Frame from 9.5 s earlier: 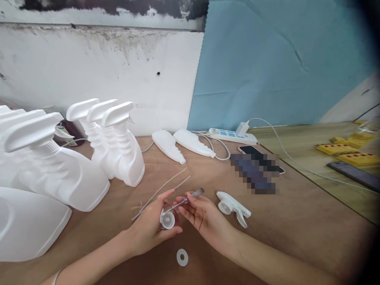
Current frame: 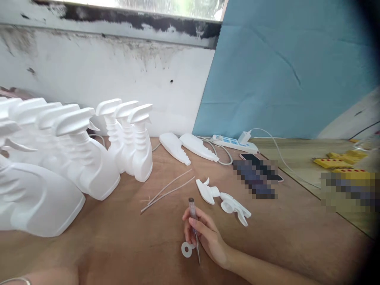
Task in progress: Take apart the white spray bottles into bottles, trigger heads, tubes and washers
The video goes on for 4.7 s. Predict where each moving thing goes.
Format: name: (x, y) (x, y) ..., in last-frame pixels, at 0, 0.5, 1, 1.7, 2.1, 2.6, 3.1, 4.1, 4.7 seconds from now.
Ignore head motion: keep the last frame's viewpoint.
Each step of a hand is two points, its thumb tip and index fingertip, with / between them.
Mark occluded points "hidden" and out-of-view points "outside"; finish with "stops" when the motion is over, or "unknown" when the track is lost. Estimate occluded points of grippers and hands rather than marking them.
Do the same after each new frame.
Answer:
thin metal hand tool: (195, 228) (193, 208) (186, 189) (189, 193) (189, 192) (200, 209) stops
white spray bottle body: (141, 155) (141, 155) (141, 155) (140, 156) (143, 155) (186, 196) (187, 218) (174, 207) (181, 193)
white trigger head: (140, 114) (140, 114) (140, 114) (140, 114) (143, 114) (293, 252) (307, 259) (297, 276) (323, 267)
right hand: (190, 216)/(186, 219) (198, 213)/(186, 206) (210, 221)/(192, 198) (199, 217)/(190, 209) (199, 220)/(192, 207) (226, 237)/(227, 189) (252, 201)/(237, 202) (246, 241)/(220, 225) (264, 232)/(241, 213)

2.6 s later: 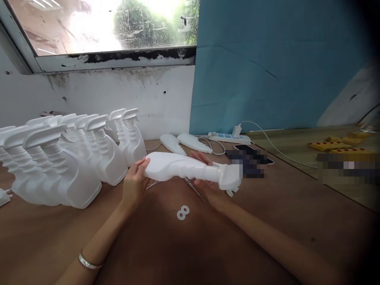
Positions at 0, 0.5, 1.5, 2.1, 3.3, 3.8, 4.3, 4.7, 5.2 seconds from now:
white spray bottle body: (173, 166) (175, 181) (168, 180) (171, 168) (154, 134) (154, 141) (156, 144) stops
white trigger head: (229, 176) (234, 176) (229, 186) (235, 172) (170, 127) (167, 136) (168, 161) (171, 208) (159, 191)
thin white dip tube: hidden hidden hidden hidden hidden hidden hidden (229, 199) (220, 214)
left hand: (151, 172)/(150, 159) (159, 196)/(154, 173) (144, 170)/(149, 181) (139, 165)/(150, 173) (147, 173)/(149, 176) (149, 176)/(149, 177) (149, 175)/(154, 176) (165, 211)/(178, 192) (154, 173)/(167, 190)
right hand: (194, 179)/(199, 154) (217, 161)/(207, 163) (207, 179)/(192, 175) (209, 165)/(200, 160) (164, 128)/(166, 129) (159, 140)/(161, 138) unknown

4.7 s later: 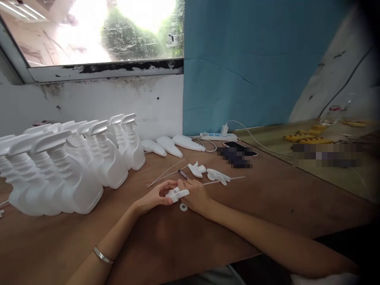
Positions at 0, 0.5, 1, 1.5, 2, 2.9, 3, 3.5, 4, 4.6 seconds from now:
thin metal hand tool: (183, 175) (183, 175) (183, 175) (183, 175) (183, 175) (183, 175) (183, 175) (183, 175) (180, 173) (186, 208)
white trigger head: (178, 194) (163, 182) (164, 180) (166, 181) (166, 180) stops
thin white dip tube: (224, 180) (219, 191) (214, 188) (212, 187) (214, 187) (156, 155) (153, 157) (169, 171) stops
left hand: (172, 200)/(180, 185) (157, 170)/(170, 185) (173, 187)/(171, 189) (174, 188)/(170, 193) (173, 186)/(170, 189) (169, 179)/(165, 186) (169, 179)/(166, 187) (167, 179)/(168, 185) (162, 174)/(167, 180) (163, 175)/(165, 183)
right hand: (180, 186)/(182, 187) (171, 192)/(176, 189) (171, 192)/(176, 190) (171, 195)/(180, 197) (173, 193)/(181, 196) (162, 159)/(154, 156) (156, 163)/(149, 156) (183, 173)/(182, 172) (190, 178)/(182, 168) (179, 201)/(174, 201)

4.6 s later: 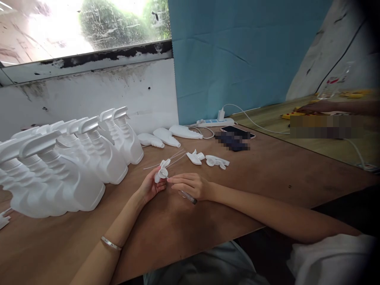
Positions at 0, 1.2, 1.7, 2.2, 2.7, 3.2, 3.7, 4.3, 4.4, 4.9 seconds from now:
thin metal hand tool: (186, 195) (184, 189) (187, 186) (187, 175) (190, 174) (189, 172) (190, 170) stops
right hand: (178, 190)/(174, 190) (180, 183)/(175, 186) (180, 181)/(176, 184) (178, 175)/(176, 176) (176, 175)/(176, 174) (177, 174)/(177, 173) (178, 173)/(179, 171) (179, 172)/(180, 171) (180, 172)/(181, 170) (180, 169)/(180, 168)

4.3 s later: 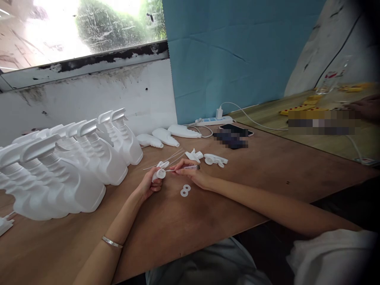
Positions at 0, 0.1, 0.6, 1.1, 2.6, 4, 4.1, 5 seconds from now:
thin metal hand tool: (184, 169) (184, 168) (184, 166) (186, 165) (184, 167) (203, 151) (209, 138) (197, 146)
white trigger head: (160, 171) (160, 171) (164, 173) (165, 172) (161, 168) (184, 149) (195, 144) (197, 144)
left hand: (160, 167)/(158, 174) (161, 167)/(158, 175) (164, 168)/(163, 174) (165, 169)/(166, 174) (164, 167)/(161, 169) (172, 173)/(172, 170) (172, 174)/(173, 172) (174, 177)/(175, 176)
right hand: (177, 172)/(178, 170) (178, 172)/(179, 170) (178, 168)/(178, 168) (177, 166)/(174, 169) (180, 164)/(178, 167) (189, 145)/(191, 147) (196, 140)/(200, 139) (199, 147)/(198, 145)

